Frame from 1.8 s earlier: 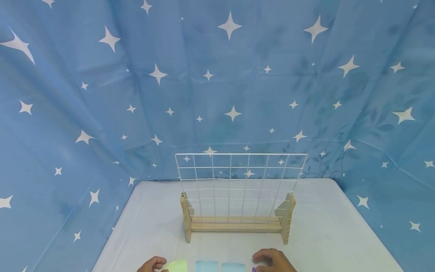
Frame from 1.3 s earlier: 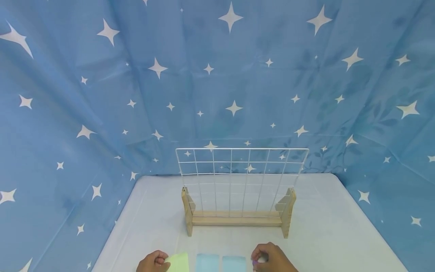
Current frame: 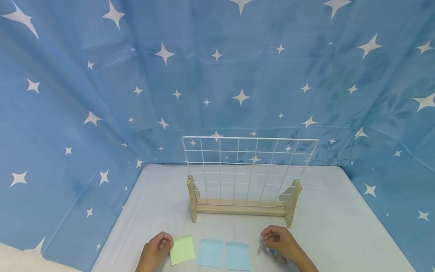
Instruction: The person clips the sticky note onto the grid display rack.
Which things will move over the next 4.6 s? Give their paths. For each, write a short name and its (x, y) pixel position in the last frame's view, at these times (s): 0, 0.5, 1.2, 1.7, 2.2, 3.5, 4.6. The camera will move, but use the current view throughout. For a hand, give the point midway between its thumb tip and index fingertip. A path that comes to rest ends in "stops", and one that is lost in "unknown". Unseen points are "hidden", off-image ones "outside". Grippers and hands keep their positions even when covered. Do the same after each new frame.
green sticky note: (182, 250) (182, 245) (184, 239) (184, 238) (188, 235) (198, 230) (202, 219)
purple heart clothespin: (262, 244) (261, 239) (262, 233) (262, 229) (261, 227) (252, 218) (249, 211)
left hand: (176, 242) (176, 236) (178, 230) (178, 228) (183, 225) (191, 219) (195, 209)
right hand: (266, 242) (267, 238) (267, 233) (266, 229) (264, 225) (256, 217) (252, 210)

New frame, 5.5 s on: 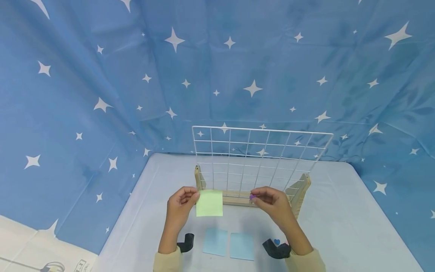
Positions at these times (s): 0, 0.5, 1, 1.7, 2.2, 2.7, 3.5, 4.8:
green sticky note: (209, 203) (210, 199) (210, 196) (210, 193) (210, 189) (211, 187) (212, 182) (215, 173)
purple heart clothespin: (251, 199) (248, 195) (247, 189) (245, 183) (244, 180) (243, 178) (243, 174) (240, 168)
left hand: (202, 194) (202, 189) (202, 187) (201, 183) (202, 180) (202, 177) (204, 173) (207, 164)
right hand: (255, 198) (250, 194) (250, 188) (248, 182) (248, 179) (247, 177) (247, 173) (244, 166)

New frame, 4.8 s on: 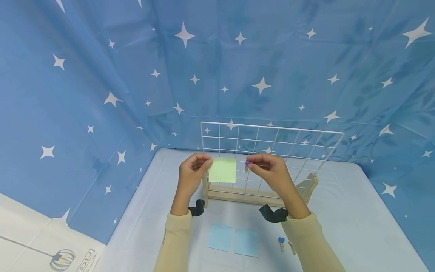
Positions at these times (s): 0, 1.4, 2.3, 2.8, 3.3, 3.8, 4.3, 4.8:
green sticky note: (222, 170) (225, 161) (227, 157) (226, 155) (227, 153) stops
purple heart clothespin: (247, 165) (246, 158) (244, 154) (242, 151) (239, 146) (237, 142) (234, 139) (232, 137)
left hand: (214, 160) (217, 151) (219, 147) (219, 145) (220, 143) stops
right hand: (252, 164) (251, 158) (250, 153) (247, 149) (245, 143) (241, 141) (240, 138) (238, 135)

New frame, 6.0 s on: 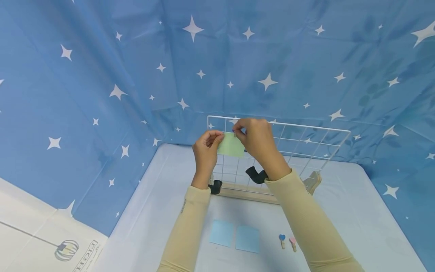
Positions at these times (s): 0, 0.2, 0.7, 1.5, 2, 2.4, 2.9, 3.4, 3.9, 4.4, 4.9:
left hand: (227, 134) (227, 134) (227, 134) (222, 138) (220, 144) (220, 153) (220, 162) (223, 172) (223, 181) (222, 189) (219, 196)
right hand: (237, 129) (238, 128) (238, 127) (250, 140) (252, 150) (255, 158) (260, 166) (261, 175) (263, 185) (267, 193) (276, 201)

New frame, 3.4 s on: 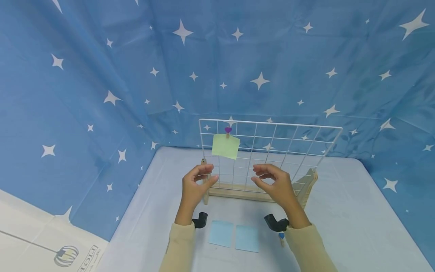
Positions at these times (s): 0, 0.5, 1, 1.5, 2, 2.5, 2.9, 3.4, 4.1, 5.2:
left hand: (218, 172) (218, 181) (218, 189) (216, 196) (217, 204) (217, 209) (218, 213) (217, 215) (217, 219) (215, 218)
right hand: (256, 174) (259, 183) (263, 192) (272, 199) (278, 206) (281, 213) (281, 218) (283, 224) (282, 232) (286, 232)

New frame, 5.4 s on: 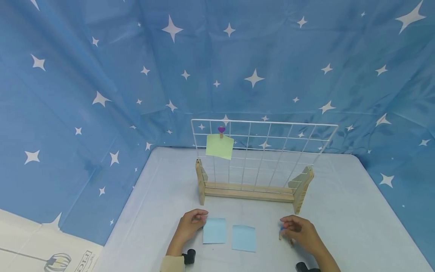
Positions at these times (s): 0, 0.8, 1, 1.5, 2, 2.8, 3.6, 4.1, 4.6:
light blue sticky note: (215, 230) (214, 227) (214, 226) (216, 224) (218, 221) (222, 215) (225, 210) (226, 206) (229, 202)
blue heart clothespin: (281, 230) (282, 224) (283, 222) (285, 214) (284, 208) (283, 201) (281, 198) (281, 195) (280, 192)
left hand: (210, 218) (209, 215) (209, 214) (211, 211) (212, 211) (215, 205) (217, 200) (219, 195) (221, 191)
right hand: (285, 228) (288, 225) (289, 222) (289, 214) (289, 208) (285, 201) (285, 197) (284, 194) (283, 191)

